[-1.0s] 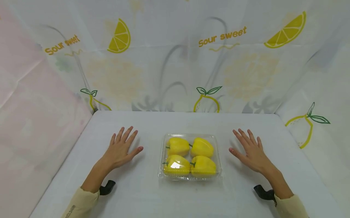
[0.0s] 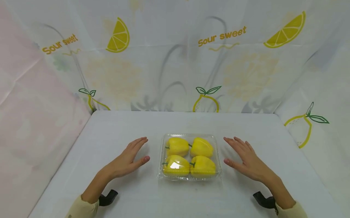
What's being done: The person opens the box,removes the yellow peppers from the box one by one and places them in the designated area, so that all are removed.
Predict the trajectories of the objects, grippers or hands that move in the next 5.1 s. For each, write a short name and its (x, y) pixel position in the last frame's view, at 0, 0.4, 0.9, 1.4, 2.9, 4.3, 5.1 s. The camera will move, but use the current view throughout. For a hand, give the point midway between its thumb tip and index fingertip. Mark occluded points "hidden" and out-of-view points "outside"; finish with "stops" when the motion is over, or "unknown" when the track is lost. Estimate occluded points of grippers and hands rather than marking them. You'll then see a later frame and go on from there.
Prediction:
left hand: (145, 149) (149, 154) (153, 162) (155, 167) (156, 170) stops
right hand: (222, 150) (220, 155) (218, 162) (216, 167) (215, 167) (219, 179) (219, 180)

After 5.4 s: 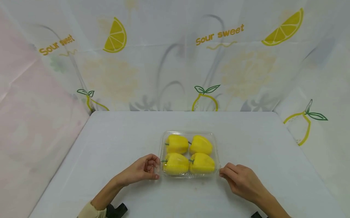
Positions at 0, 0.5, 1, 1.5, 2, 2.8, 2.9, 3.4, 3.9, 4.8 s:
right hand: (218, 177) (218, 173) (226, 162) (226, 135) (220, 114) (208, 124) (208, 125) (207, 129) (206, 131) (210, 133)

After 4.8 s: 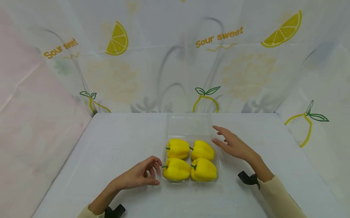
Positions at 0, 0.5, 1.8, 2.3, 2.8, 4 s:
right hand: (210, 134) (208, 141) (204, 161) (202, 167) stops

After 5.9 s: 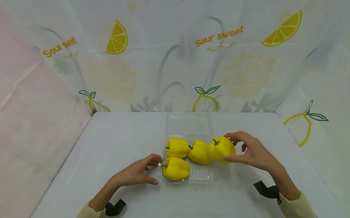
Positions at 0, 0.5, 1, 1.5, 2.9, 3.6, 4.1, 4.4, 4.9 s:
yellow bell pepper: (222, 150) (227, 143) (231, 141) (228, 143) stops
right hand: (223, 149) (228, 142) (231, 138) (228, 140) (228, 141) (216, 145) (205, 151) (199, 154) (192, 159)

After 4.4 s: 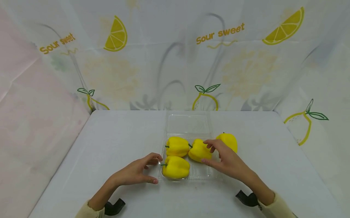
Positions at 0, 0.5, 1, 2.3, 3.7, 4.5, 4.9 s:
yellow bell pepper: (176, 168) (176, 168) (176, 168) (176, 167) (176, 166) (178, 165) (183, 163)
right hand: (199, 153) (192, 158) (187, 162) (176, 169) (175, 168) (179, 165) (183, 164)

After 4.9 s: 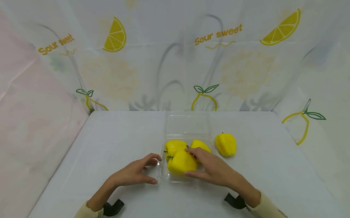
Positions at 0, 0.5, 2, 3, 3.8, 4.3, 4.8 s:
yellow bell pepper: (182, 163) (189, 158) (222, 139) (237, 136) (245, 136) (246, 138) (244, 141)
right hand: (183, 164) (189, 159) (224, 139) (240, 134) (247, 134) (247, 137) (245, 141)

